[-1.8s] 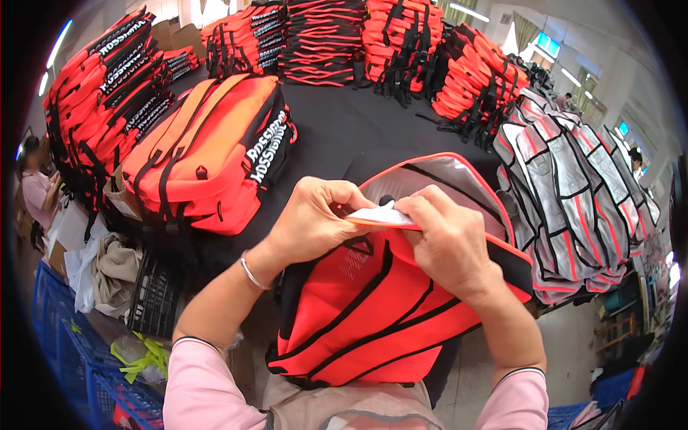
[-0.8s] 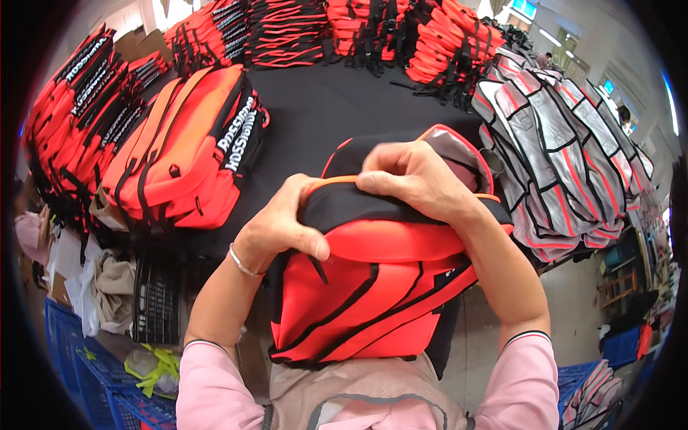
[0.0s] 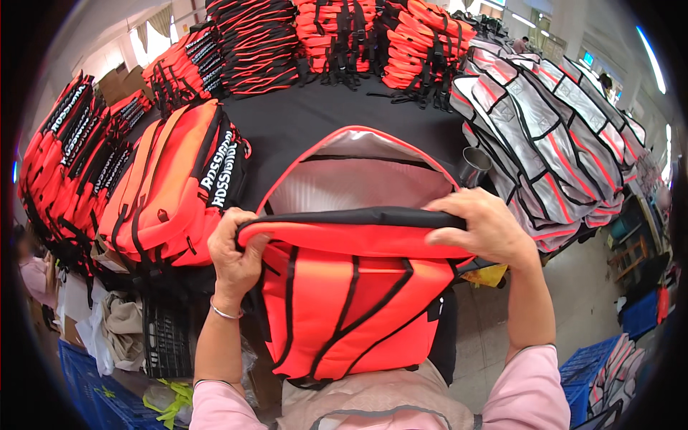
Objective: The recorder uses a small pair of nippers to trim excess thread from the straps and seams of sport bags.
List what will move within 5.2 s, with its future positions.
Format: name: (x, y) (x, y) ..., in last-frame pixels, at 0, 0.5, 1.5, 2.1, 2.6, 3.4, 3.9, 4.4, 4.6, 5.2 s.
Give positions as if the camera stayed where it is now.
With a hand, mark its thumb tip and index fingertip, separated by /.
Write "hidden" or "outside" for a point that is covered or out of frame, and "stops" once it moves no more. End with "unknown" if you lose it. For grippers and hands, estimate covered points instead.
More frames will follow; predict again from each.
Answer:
neon red and black HERO backpack: (357, 269) (354, 270) (358, 268) (355, 268) (368, 256) (357, 272) (364, 265) (358, 283) (358, 289) (357, 289)
small thread nippers with orange cord: hidden (458, 183) (458, 183) (458, 183) (454, 185) (449, 188) (430, 167) (410, 183) (416, 183) (409, 182)
left hand: (273, 228)/(256, 223) (240, 205)/(239, 206) (300, 251)/(302, 228) (327, 190)/(316, 165) (311, 229)/(315, 194) (322, 150)/(310, 142) (399, 209)/(386, 186) (391, 241)/(383, 219) (397, 245)/(390, 229) (364, 227)/(347, 205)
right hand: (430, 242)/(433, 211) (442, 218)/(450, 203) (402, 235)/(401, 217) (348, 173)/(352, 167) (417, 175)/(419, 169) (455, 201)/(452, 191) (430, 181)/(431, 175) (403, 191)/(411, 193) (405, 191)/(412, 190) (399, 191)/(402, 189)

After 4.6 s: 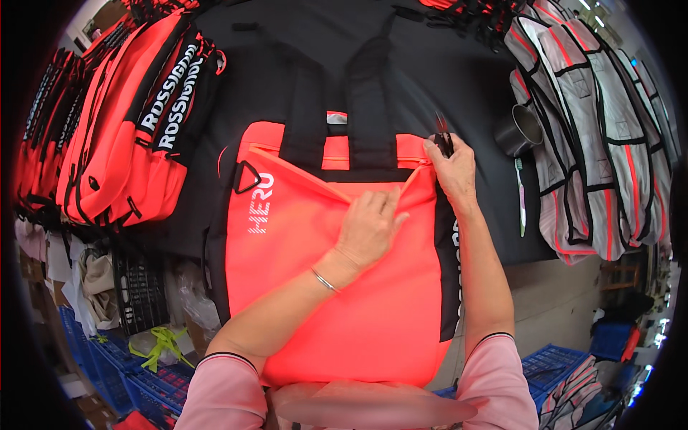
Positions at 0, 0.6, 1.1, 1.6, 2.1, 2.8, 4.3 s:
neon red and black HERO backpack: (339, 263) (339, 260) (347, 256) (349, 246) (344, 240) (348, 246) (343, 254)
small thread nippers with orange cord: (443, 135) (432, 130) (432, 128) (432, 121) (411, 133) (387, 118) (404, 107)
left hand: (400, 215)/(394, 191) (360, 179)/(342, 146) (385, 164)/(355, 142) (386, 123)/(363, 143) (389, 121)/(368, 144) (384, 154)/(354, 146) (402, 169)/(395, 165)
right hand: (425, 141)/(434, 141) (416, 138)/(420, 135) (417, 133)/(421, 122) (431, 132)/(439, 113) (418, 140)/(419, 126) (381, 122)/(402, 111) (385, 119)/(394, 125)

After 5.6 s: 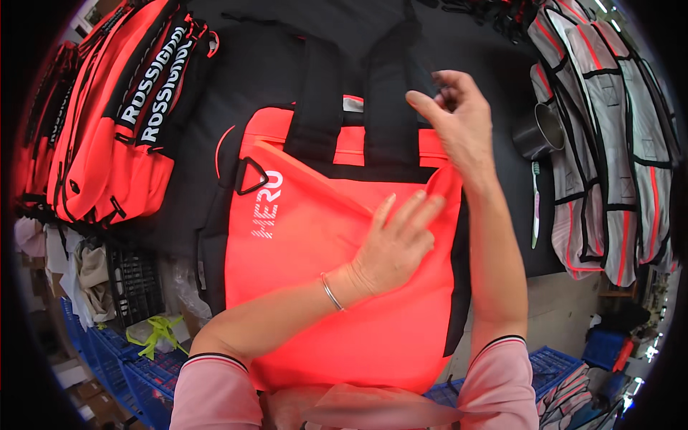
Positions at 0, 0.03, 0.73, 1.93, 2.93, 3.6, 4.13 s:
small thread nippers with orange cord: (441, 95) (427, 88) (427, 114) (421, 118) (387, 162) (395, 188) (392, 198)
left hand: (424, 245)/(421, 238) (426, 252)/(423, 245) (366, 159)/(354, 151) (379, 165)/(374, 159) (359, 163)/(357, 163) (333, 165)/(336, 150) (322, 160)/(318, 158)
right hand: (416, 97)/(432, 91) (408, 93)/(423, 89) (412, 107)/(416, 113) (403, 117)/(419, 103) (387, 164)/(399, 156) (387, 183)/(394, 182) (380, 192)/(390, 187)

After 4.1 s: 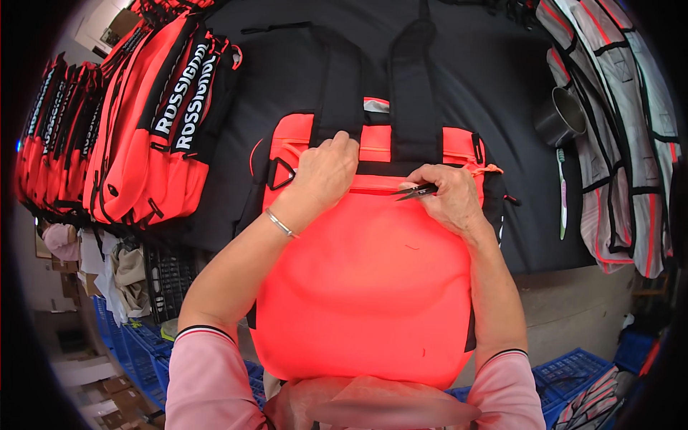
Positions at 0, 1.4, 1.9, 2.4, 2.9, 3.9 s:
small thread nippers with orange cord: (417, 191) (380, 156) (377, 157) (377, 155) (386, 171) (336, 252)
left hand: (350, 158)/(345, 156) (333, 183)/(335, 181) (315, 160)/(315, 158) (309, 158)/(308, 151) (290, 160)/(292, 141) (322, 141)/(291, 147)
right hand: (405, 186)/(415, 181) (381, 162)/(392, 152) (378, 163)/(387, 152) (377, 162)/(388, 149) (373, 180)/(389, 164) (351, 234)/(350, 231)

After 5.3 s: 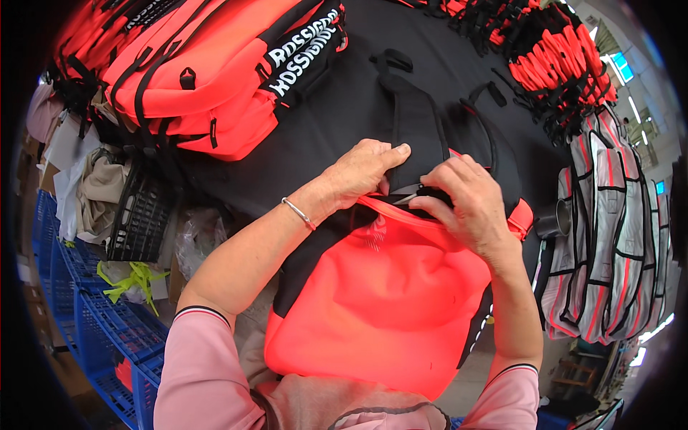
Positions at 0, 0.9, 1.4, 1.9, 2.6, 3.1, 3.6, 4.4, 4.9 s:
neon red and black HERO backpack: (387, 279) (370, 258) (374, 275) (364, 280) (373, 282) (376, 280) (363, 287) (372, 287) (372, 287)
small thread nippers with orange cord: (413, 195) (433, 159) (404, 172) (437, 173) (426, 142) (421, 148) (396, 143) (283, 299) (287, 306)
left hand: (410, 146)/(396, 174) (333, 207)/(316, 184) (327, 245)/(322, 211) (302, 321)/(302, 274) (323, 313)/(301, 280) (263, 216)/(269, 214) (310, 321)/(302, 301) stops
right hand: (418, 199)/(442, 188) (421, 153)/(428, 147) (386, 183)/(401, 170) (408, 177)/(422, 177) (401, 144)/(408, 144) (395, 153)/(401, 150) (378, 150)/(389, 126) (299, 299)/(293, 292) (296, 305)/(293, 303)

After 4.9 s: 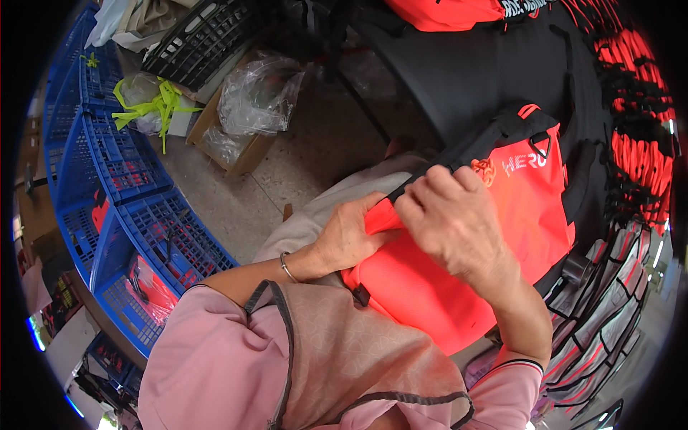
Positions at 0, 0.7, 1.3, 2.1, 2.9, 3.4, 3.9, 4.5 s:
neon red and black HERO backpack: (468, 231) (468, 229) (465, 229) (464, 232) (463, 233) (465, 231) (481, 214) (485, 208)
small thread nippers with orange cord: (398, 210) (388, 220) (428, 198) (404, 198) (406, 196) (422, 198) (532, 185) (440, 186)
left hand: (396, 232)/(389, 212) (389, 232)/(392, 209) (400, 230)/(399, 206) (401, 232)/(392, 217) (401, 231)/(394, 213) (401, 231)/(391, 210) (474, 153)/(482, 119) (454, 115)/(455, 110)
right hand: (415, 215)/(419, 212) (397, 212)/(403, 207) (435, 212)/(442, 182) (420, 214)/(426, 207) (426, 209)/(421, 196) (432, 205)/(435, 187) (510, 163)/(509, 169) (432, 174)/(444, 154)

